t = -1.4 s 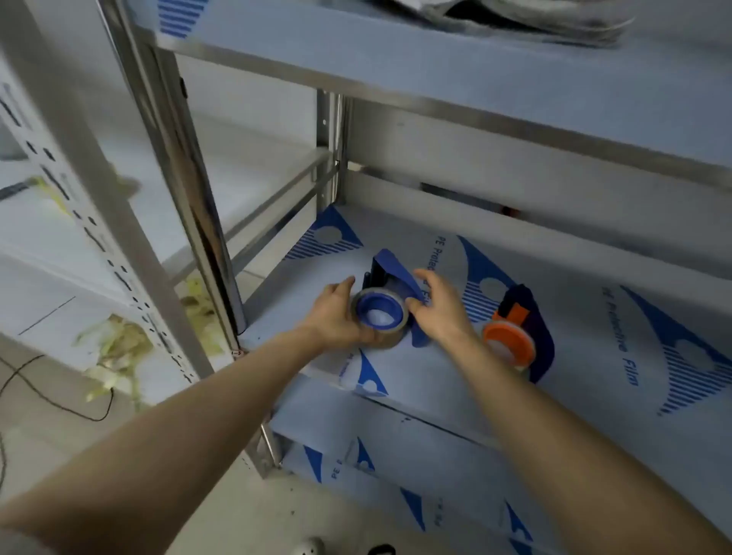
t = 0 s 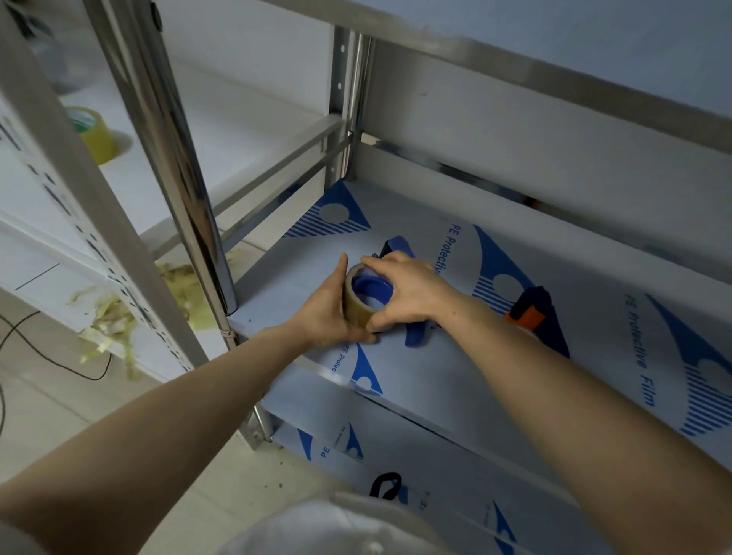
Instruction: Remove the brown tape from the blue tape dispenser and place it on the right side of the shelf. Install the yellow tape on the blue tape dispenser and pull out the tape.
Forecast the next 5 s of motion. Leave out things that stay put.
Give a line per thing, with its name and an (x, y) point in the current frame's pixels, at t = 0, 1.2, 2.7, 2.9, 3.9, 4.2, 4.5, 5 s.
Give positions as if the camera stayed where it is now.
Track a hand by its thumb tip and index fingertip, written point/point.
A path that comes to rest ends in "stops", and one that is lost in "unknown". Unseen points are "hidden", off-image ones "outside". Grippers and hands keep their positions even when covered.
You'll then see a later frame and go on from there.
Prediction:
blue tape dispenser: (391, 286) (375, 300) stops
brown tape roll: (366, 299) (573, 292) outside outside outside outside outside hidden
left hand: (378, 337)/(341, 254) (537, 282)/(534, 273) outside outside outside outside outside outside
right hand: (366, 326)/(362, 251) (602, 275)/(556, 278) outside outside outside outside outside outside

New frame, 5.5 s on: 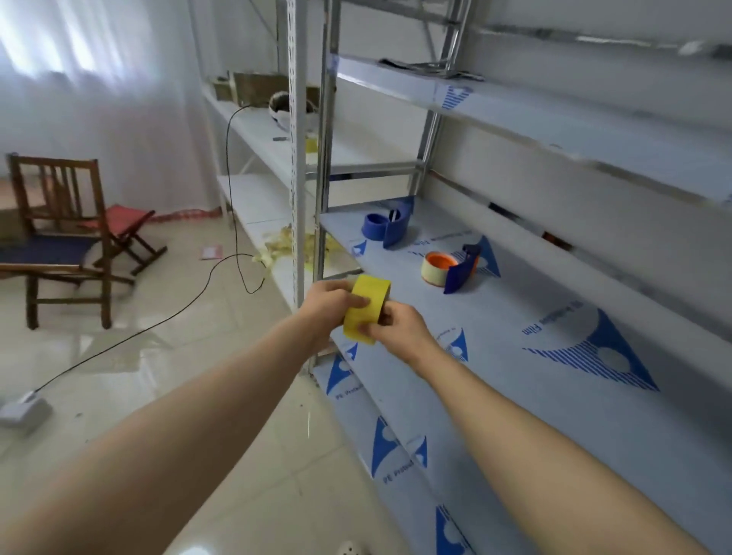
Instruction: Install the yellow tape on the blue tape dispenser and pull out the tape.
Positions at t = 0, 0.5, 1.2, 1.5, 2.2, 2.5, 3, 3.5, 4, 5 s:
blue tape dispenser: (387, 224) (387, 224) (387, 224) (387, 224) (388, 225) (382, 219) (375, 224) stops
yellow tape roll: (366, 308) (330, 221) (363, 189) (383, 190) (398, 215) (396, 207) (394, 227) (397, 233) (383, 224) (374, 223)
left hand: (368, 305)/(366, 291) (330, 215)/(330, 206) (356, 164)/(358, 167) (366, 169)/(368, 175) (372, 230)/(382, 212) (368, 220)/(377, 210) (368, 222)/(381, 203) (369, 219)/(378, 207) (369, 211)/(377, 216) (365, 224)/(375, 217)
right hand: (359, 326)/(359, 312) (325, 227)/(328, 223) (368, 162)/(365, 173) (392, 162)/(389, 174) (400, 187)/(406, 201) (405, 181)/(399, 190) (402, 203)/(402, 213) (399, 222)/(404, 224) (375, 222)/(386, 217) (372, 227)/(375, 217)

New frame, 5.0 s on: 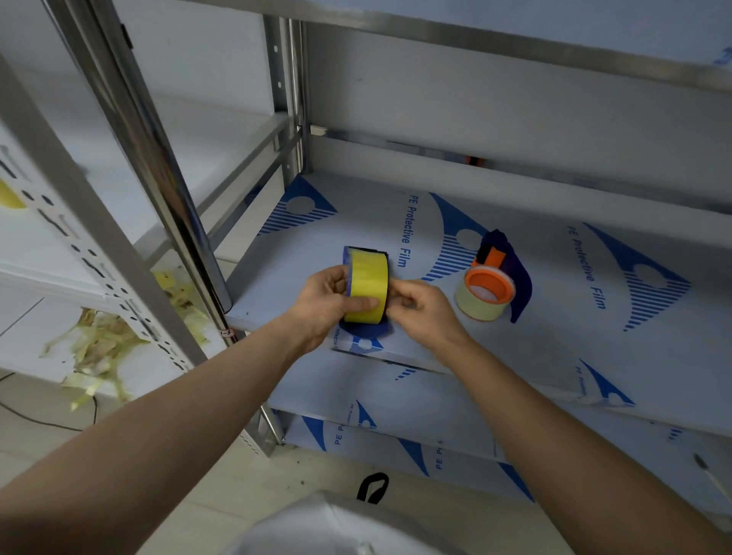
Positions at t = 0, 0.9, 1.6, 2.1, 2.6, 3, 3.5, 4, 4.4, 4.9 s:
blue tape dispenser: (364, 291) (358, 294) (360, 298) (357, 296) (349, 295) (350, 300) (347, 285) (345, 302) (348, 266) (356, 251)
yellow tape roll: (367, 287) (369, 293) (359, 290) (353, 286) (348, 302) (354, 299) (353, 296) (347, 315) (354, 291) (356, 288)
left hand: (375, 308)/(371, 281) (383, 308)/(376, 283) (369, 287)/(368, 277) (359, 265)/(360, 272) (359, 308)/(355, 293) (374, 314)/(363, 286) (365, 302)/(365, 299) (341, 289)/(358, 304) (346, 288)/(361, 289) (339, 320)/(360, 283)
right hand: (391, 306)/(373, 282) (372, 259)/(367, 256) (378, 238)/(375, 240) (373, 220)/(368, 222) (377, 247)/(375, 250) (360, 252)/(362, 254) (370, 239)/(369, 242) (372, 260)/(370, 264) (374, 247)/(370, 248) (376, 238)/(375, 238)

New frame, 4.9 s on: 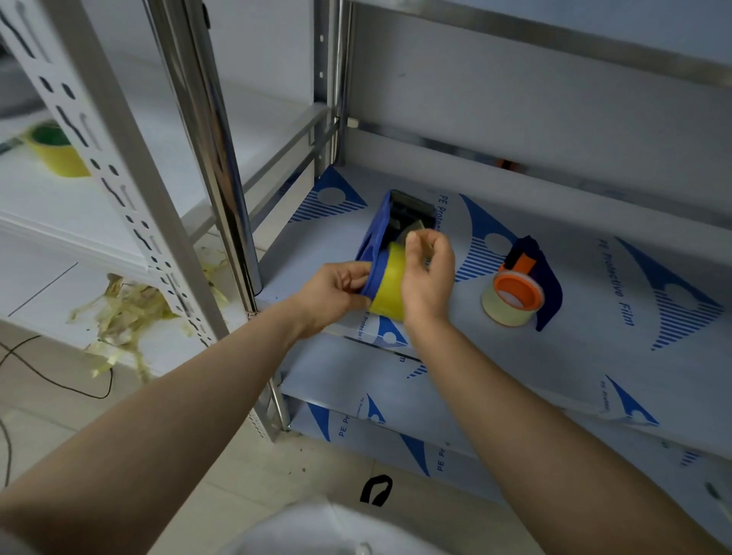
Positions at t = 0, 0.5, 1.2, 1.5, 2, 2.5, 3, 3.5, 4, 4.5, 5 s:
blue tape dispenser: (391, 245) (400, 253) (387, 252) (391, 257) (393, 256) (393, 255) (393, 253) (400, 257) (399, 250) (398, 242) (400, 252)
left hand: (369, 312)/(394, 278) (394, 321)/(397, 291) (395, 306)/(384, 281) (400, 289)/(386, 291) (394, 277)/(393, 275) (394, 275)/(396, 281) (392, 273)/(390, 276) (408, 269)/(402, 269) (402, 261)/(395, 267) (405, 261)/(399, 262) (389, 261)/(385, 263)
right hand: (414, 234)/(412, 234) (412, 261)/(413, 261) (387, 271)/(382, 267) (411, 244)/(406, 251) (408, 260)/(414, 271) (414, 270)/(425, 276) (412, 250)/(414, 253) (410, 221)/(418, 227) (414, 197)/(424, 200) (412, 184)/(420, 195) (427, 154)/(434, 158)

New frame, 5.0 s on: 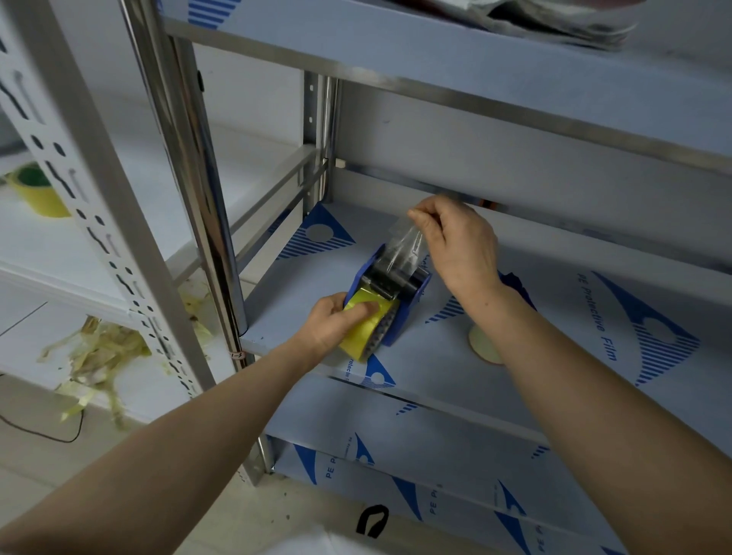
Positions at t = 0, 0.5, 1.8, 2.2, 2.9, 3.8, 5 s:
blue tape dispenser: (387, 293) (383, 289) (377, 288) (373, 291) (366, 300) (348, 295) (349, 287)
yellow tape roll: (367, 323) (363, 319) (355, 321) (352, 324) (348, 330) (339, 341) (338, 328)
left hand: (376, 302)/(372, 303) (370, 289)/(365, 301) (359, 290)/(357, 302) (355, 297)/(355, 309) (349, 304)/(351, 311) (384, 312)/(342, 253) (380, 295)/(346, 246)
right hand: (411, 202)/(418, 205) (400, 197)/(405, 199) (407, 202)/(412, 215) (400, 217)/(403, 234) (374, 270)/(380, 279) (362, 266)/(364, 278) (362, 256)/(368, 264)

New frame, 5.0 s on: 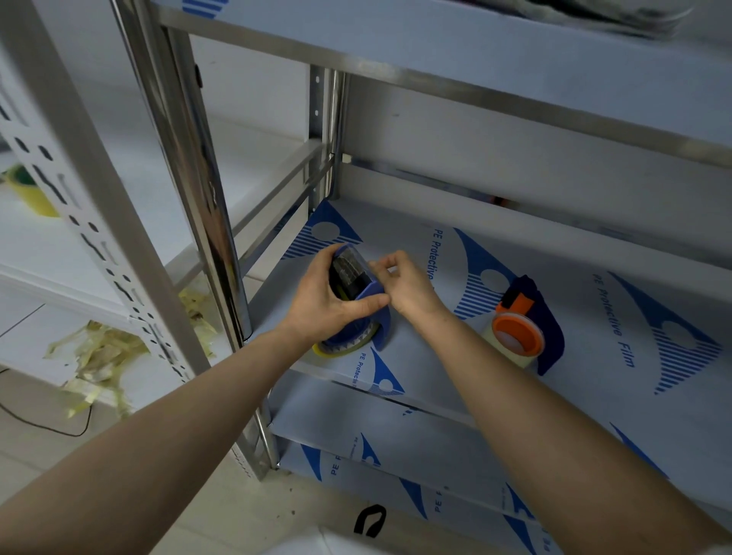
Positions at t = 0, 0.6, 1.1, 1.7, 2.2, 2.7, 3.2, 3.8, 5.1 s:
blue tape dispenser: (357, 292) (388, 283) (400, 283) (403, 285) (403, 282) (403, 286) (399, 283) (369, 288) (371, 291)
yellow tape roll: (345, 335) (363, 336) (373, 338) (370, 342) (372, 340) (371, 339) (371, 338) (370, 319) (360, 312)
left hand: (390, 301)/(354, 249) (432, 291)/(374, 228) (434, 296)/(385, 225) (435, 294)/(392, 229) (432, 290)/(386, 228) (434, 295)/(390, 231) (428, 291)/(386, 231) (364, 245)/(351, 265) (419, 295)/(423, 252)
right hand: (370, 259)/(376, 267) (389, 234)/(388, 250) (405, 233)/(404, 263) (406, 234)/(406, 266) (415, 245)/(404, 264) (403, 235)/(404, 261) (407, 240)/(401, 233) (374, 320)/(388, 289) (447, 310)/(453, 288)

